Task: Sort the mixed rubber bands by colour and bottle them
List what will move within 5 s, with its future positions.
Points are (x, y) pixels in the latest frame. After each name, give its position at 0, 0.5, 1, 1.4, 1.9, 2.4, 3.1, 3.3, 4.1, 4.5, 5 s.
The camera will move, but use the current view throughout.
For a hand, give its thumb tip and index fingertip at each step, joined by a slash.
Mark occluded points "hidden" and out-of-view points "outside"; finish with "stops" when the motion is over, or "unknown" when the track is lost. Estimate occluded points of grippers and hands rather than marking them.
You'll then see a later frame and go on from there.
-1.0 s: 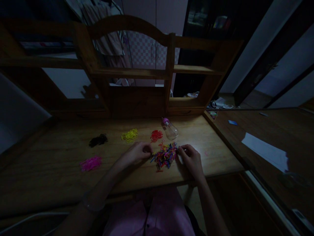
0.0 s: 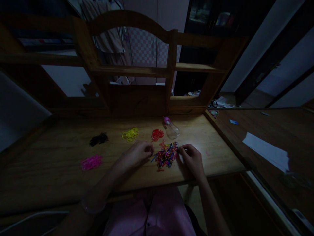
small bunch of black rubber bands: (150, 151) (151, 151) (157, 144) (153, 157) (152, 157) (152, 156) hidden hidden hidden hidden hidden
yellow rubber band: hidden hidden hidden hidden hidden hidden (148, 153) (148, 153) (136, 133) hidden hidden
left hand: (150, 154)/(153, 154) (151, 156)/(154, 156) (158, 145)/(160, 139) (155, 152)/(149, 152) unknown
right hand: (182, 148)/(181, 150) (182, 148)/(181, 150) (182, 147)/(181, 150) (172, 154)/(173, 154) (160, 161)/(157, 161) (164, 157)/(163, 153) (182, 153)/(181, 153) stops

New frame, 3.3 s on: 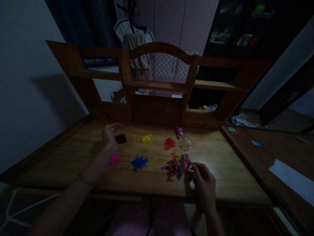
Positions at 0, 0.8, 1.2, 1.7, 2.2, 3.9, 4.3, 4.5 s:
yellow rubber band: (160, 160) (151, 139) hidden hidden hidden hidden hidden hidden
left hand: (109, 125)/(119, 125) (151, 144)/(152, 145) (169, 144)/(170, 143) (181, 155)/(181, 155) (177, 156)/(177, 157) (176, 154)/(178, 155) (176, 154)/(180, 153) (174, 146)/(176, 147)

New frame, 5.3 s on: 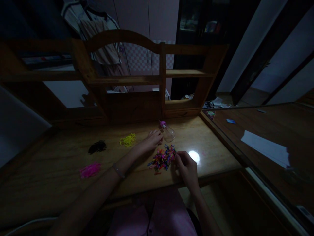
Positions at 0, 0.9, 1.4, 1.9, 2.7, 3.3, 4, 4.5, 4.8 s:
small bunch of blue rubber bands: hidden hidden hidden hidden (150, 158) (148, 164) (148, 168) (139, 172) (130, 176)
left hand: (162, 142)/(163, 142) (97, 170)/(97, 166) (99, 165)/(99, 163) (156, 159)/(159, 155) (150, 158)/(151, 160) (147, 165)/(149, 168) (148, 168)/(150, 168) (139, 170)/(135, 172) (130, 177)/(127, 168)
right hand: (178, 155)/(176, 157) (176, 155)/(176, 156) (176, 155)/(176, 156) (176, 155)/(176, 156) (172, 155)/(171, 152) (169, 147)/(169, 147) (168, 142)/(167, 145) (138, 170)/(137, 169) (131, 171)/(126, 177)

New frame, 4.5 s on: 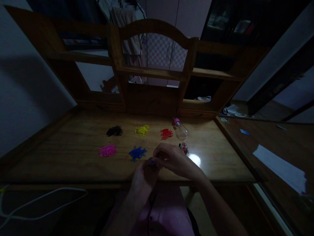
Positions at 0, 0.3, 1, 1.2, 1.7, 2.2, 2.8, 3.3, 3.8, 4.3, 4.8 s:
small bunch of blue rubber bands: (153, 162) (146, 164) hidden hidden hidden hidden hidden hidden hidden hidden hidden
left hand: (152, 160)/(150, 161) (145, 164)/(144, 155) (129, 144)/(135, 138) (130, 144)/(136, 139) (135, 144)/(135, 137) (176, 152)/(178, 146) (178, 152)/(178, 153) (170, 152)/(170, 150) (170, 152)/(170, 152) (174, 156)/(173, 156) (173, 150)/(173, 150)
right hand: (156, 159)/(155, 159) (149, 159)/(143, 163) (195, 152)/(191, 154) (205, 155)/(201, 157) (202, 153)/(198, 157) (203, 153)/(198, 158) (199, 155)/(196, 154) (186, 157)/(183, 153) (190, 153)/(189, 152) (194, 154)/(193, 151) (193, 155)/(191, 151)

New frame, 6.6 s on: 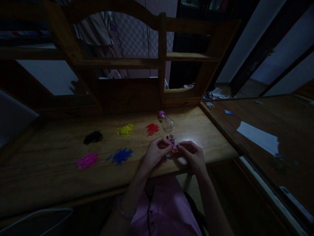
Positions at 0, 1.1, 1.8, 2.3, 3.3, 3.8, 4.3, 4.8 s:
left hand: (174, 145)/(169, 147) (74, 167)/(77, 163) (114, 160)/(120, 155) (144, 161)/(145, 154) (87, 131)/(87, 131) (84, 140)/(85, 138) (90, 163)/(95, 158) (109, 159)/(113, 149)
right hand: (180, 148)/(180, 145) (180, 147)/(180, 144) (180, 147)/(180, 144) (173, 151)/(174, 148) (149, 153)/(149, 152) (126, 146)/(123, 147) unknown

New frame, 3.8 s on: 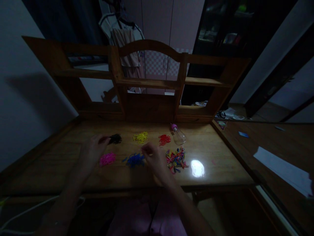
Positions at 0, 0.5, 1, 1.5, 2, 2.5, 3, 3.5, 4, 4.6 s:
small bunch of pink rubber bands: hidden hidden hidden hidden hidden hidden hidden (166, 158) (165, 159) (109, 157)
left hand: (110, 139)/(110, 138) (113, 160)/(116, 157) (126, 160)/(130, 152) (116, 169)/(120, 159) (103, 170)/(107, 164) (163, 170)/(167, 167) (172, 166)/(172, 164) (162, 157)/(163, 156) (161, 160)/(160, 156) (104, 162)/(104, 158)

